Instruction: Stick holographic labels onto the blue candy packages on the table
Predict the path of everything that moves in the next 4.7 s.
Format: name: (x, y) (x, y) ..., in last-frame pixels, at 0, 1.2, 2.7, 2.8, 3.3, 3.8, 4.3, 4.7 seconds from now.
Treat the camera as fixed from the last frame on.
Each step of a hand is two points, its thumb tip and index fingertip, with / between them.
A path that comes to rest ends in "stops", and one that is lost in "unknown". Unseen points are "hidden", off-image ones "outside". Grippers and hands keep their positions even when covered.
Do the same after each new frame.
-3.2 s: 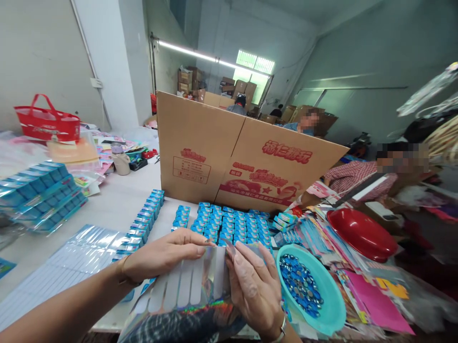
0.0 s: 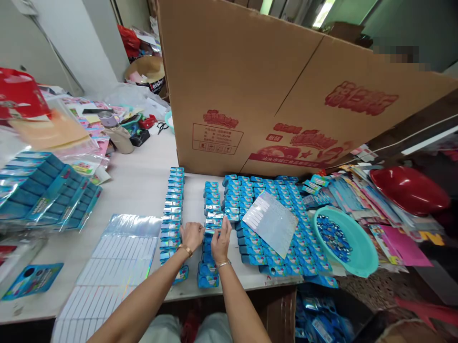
holographic label strip: hidden (227, 215) (209, 236) (210, 236) (212, 243) (212, 243) (212, 243) hidden
holographic label strip: hidden hidden (225, 228) (224, 228) (228, 226) (231, 240) (211, 257) (208, 251)
left hand: (203, 227)/(204, 231) (201, 228)/(201, 228) (203, 235)/(204, 238) (204, 235)/(205, 239) (202, 234)/(201, 235) (198, 242)/(207, 249) (205, 252)/(206, 259) (202, 245)/(203, 247)
right hand: (219, 230)/(225, 217) (222, 225)/(225, 210) (216, 236)/(225, 225) (216, 236)/(225, 225) (233, 227)/(234, 224) (226, 236)/(225, 238) (219, 255)/(217, 256) (217, 247)/(215, 249)

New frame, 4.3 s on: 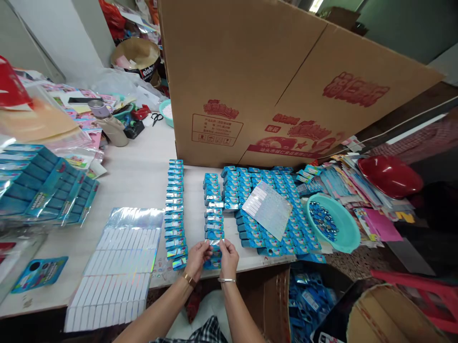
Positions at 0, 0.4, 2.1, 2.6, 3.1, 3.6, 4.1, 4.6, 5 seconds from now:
holographic label sheet: (267, 210) (267, 210) (267, 210) (265, 210) (269, 216) (293, 242) (277, 291) (266, 321) (268, 322)
left hand: (209, 239)/(210, 245) (205, 233)/(206, 235) unknown
right hand: (222, 241)/(220, 242) (219, 234)/(218, 236) (223, 233)/(225, 229) (268, 199)/(265, 188) (268, 189)/(265, 187) (312, 214)/(308, 211) (344, 265)/(333, 251) (372, 342)/(351, 322) outside

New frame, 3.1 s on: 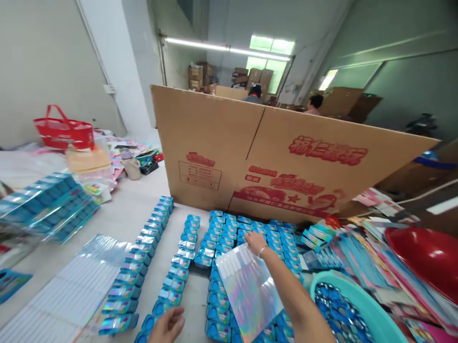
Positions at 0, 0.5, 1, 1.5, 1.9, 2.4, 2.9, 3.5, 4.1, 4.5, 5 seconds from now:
holographic label sheet: (248, 289) (233, 342) outside outside outside outside outside outside outside (236, 302) (234, 298)
holographic label strip: hidden hidden hidden hidden hidden hidden hidden hidden outside (264, 320) outside
left hand: (188, 313)/(189, 305) (238, 297)/(238, 307) outside outside outside outside outside outside (224, 292)/(221, 305) (253, 263)/(248, 259) (184, 314)/(199, 338)
right hand: (249, 248)/(246, 244) (251, 295)/(245, 288) outside outside unknown

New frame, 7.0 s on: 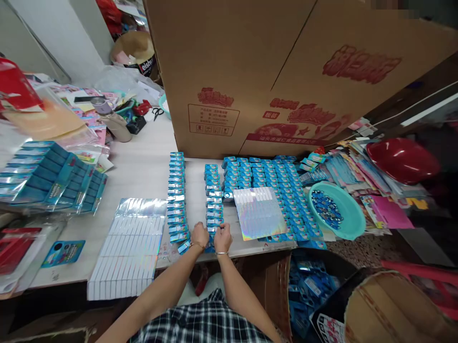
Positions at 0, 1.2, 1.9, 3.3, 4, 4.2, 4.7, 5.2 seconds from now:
holographic label strip: (222, 227) (210, 245) (208, 239) hidden hidden hidden hidden hidden
left hand: (205, 227)/(204, 225) (199, 246)/(200, 240) (200, 237)/(202, 240) (227, 221)/(221, 210) (250, 197)/(248, 188) stops
right hand: (220, 228)/(220, 226) (216, 241)/(218, 241) (216, 238)/(217, 232) (265, 215)/(265, 210) (254, 190)/(250, 186) stops

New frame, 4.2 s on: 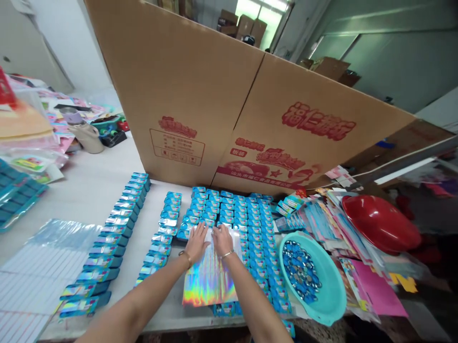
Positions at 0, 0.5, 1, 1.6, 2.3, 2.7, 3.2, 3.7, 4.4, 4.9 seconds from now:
holographic label sheet: (213, 268) (209, 269) (209, 269) (209, 269) (210, 287) outside hidden hidden hidden hidden
left hand: (208, 241)/(209, 226) (207, 242)/(209, 228) (207, 242)/(209, 229) (206, 242)/(209, 229) (207, 245)/(208, 247) (163, 301)/(164, 313) outside outside outside outside
right hand: (214, 234)/(212, 229) (214, 236)/(211, 233) (214, 237)/(210, 230) (213, 233)/(211, 230) (213, 240)/(211, 245) (186, 310)/(177, 291) outside outside outside outside

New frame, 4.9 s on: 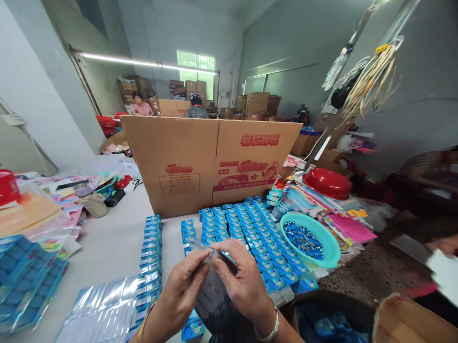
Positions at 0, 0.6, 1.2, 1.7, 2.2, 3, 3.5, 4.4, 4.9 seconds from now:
holographic label sheet: (216, 297) (212, 282) (214, 308) (213, 314) (211, 309) (214, 298) (214, 293) (247, 257) (247, 255)
holographic label strip: hidden hidden hidden hidden hidden hidden (214, 254) (268, 261) (233, 291)
left hand: (205, 272)/(212, 251) (200, 284)/(207, 261) (201, 288)/(209, 264) (201, 287)/(209, 266) (199, 284)/(207, 262) (201, 277)/(207, 260) (202, 270)/(209, 254) (243, 230)/(247, 235) (229, 287)/(230, 303)
right hand: (215, 261)/(210, 252) (218, 272)/(212, 265) (213, 277)/(210, 261) (214, 277)/(209, 272) (215, 277)/(211, 278) (218, 280)/(212, 260) (217, 269)/(210, 258) (272, 256)/(270, 256) (239, 282)/(238, 284)

